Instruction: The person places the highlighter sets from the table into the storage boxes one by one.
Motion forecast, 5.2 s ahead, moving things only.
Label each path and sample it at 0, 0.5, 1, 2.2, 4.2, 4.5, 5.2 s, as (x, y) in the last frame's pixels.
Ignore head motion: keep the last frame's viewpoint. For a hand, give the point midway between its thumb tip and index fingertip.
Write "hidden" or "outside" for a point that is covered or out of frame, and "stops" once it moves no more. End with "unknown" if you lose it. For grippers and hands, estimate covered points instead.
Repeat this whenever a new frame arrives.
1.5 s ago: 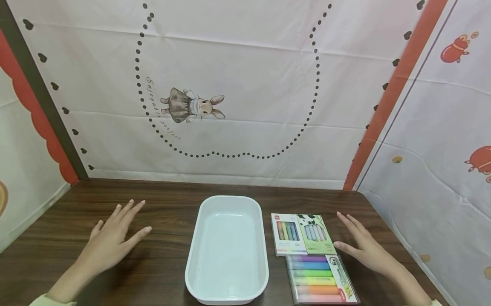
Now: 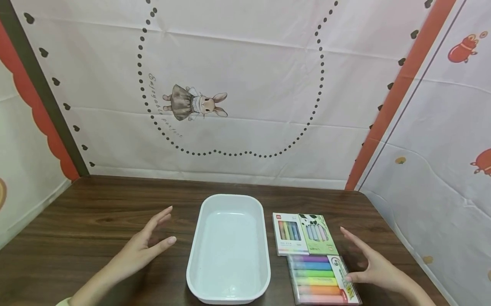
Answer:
left hand: (168, 223) (176, 228) (183, 234) (194, 248) (195, 251) stops
right hand: (341, 252) (341, 258) (338, 266) (338, 279) (348, 277) (348, 274) (346, 267)

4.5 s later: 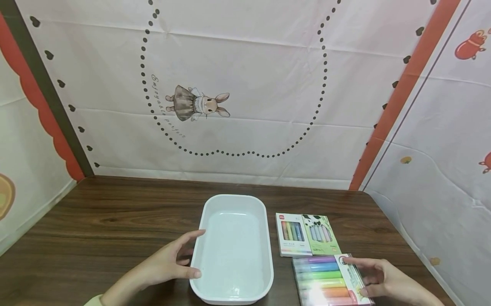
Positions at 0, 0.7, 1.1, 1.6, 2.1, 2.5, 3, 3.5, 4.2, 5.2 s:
clear pack of rainbow highlighters: (331, 281) (331, 278) (330, 276) (328, 273) (325, 265) (323, 258) (321, 251) (317, 244) (309, 236) (299, 226)
right hand: (352, 276) (350, 268) (349, 265) (348, 263) (346, 257) (343, 252) (342, 246) (337, 240) (329, 232) (318, 222)

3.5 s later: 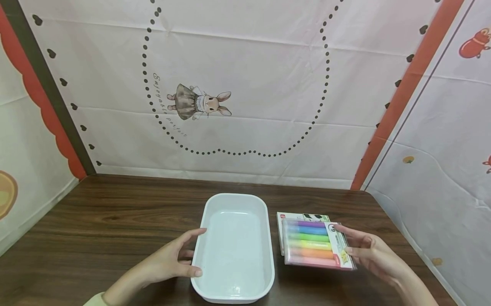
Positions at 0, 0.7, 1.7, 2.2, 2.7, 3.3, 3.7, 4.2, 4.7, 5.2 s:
clear pack of rainbow highlighters: (318, 243) (310, 235) (300, 226) (295, 222) (289, 221) (281, 219) (276, 218) (270, 217) (264, 216) (257, 216)
right hand: (338, 240) (330, 232) (319, 222) (314, 219) (307, 217) (299, 213) (294, 212) (290, 210) (284, 209) (276, 209)

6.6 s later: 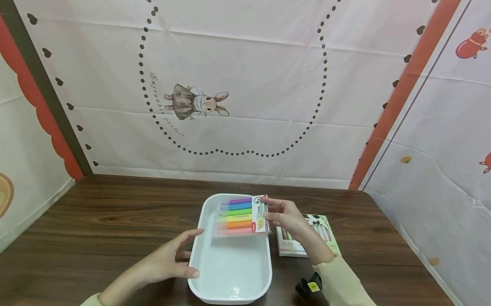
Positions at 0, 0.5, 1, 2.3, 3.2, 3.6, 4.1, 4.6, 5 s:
clear pack of rainbow highlighters: (242, 216) (238, 217) (237, 217) (232, 236) stops
right hand: (259, 208) (254, 208) (251, 208) (252, 212) (265, 211) (271, 212) (283, 212) (292, 215) (297, 216)

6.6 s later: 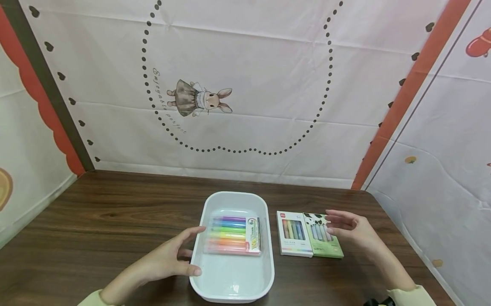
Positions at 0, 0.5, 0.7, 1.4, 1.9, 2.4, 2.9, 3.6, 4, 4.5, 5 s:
right hand: (325, 222) (330, 224) (333, 227) (333, 234) (332, 240) (328, 244) (328, 249) (330, 252) (331, 253) stops

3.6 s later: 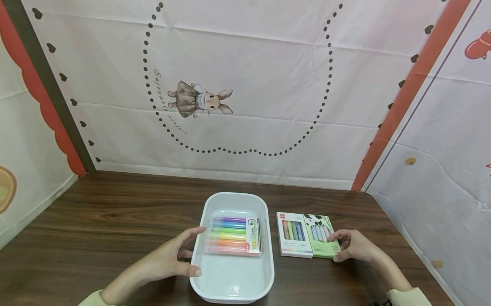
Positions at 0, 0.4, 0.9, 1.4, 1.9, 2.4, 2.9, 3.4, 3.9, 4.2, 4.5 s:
right hand: (330, 253) (331, 254) (332, 254) (335, 254) (333, 247) (334, 238) (332, 238) (333, 236) (335, 235) (334, 234) (333, 232)

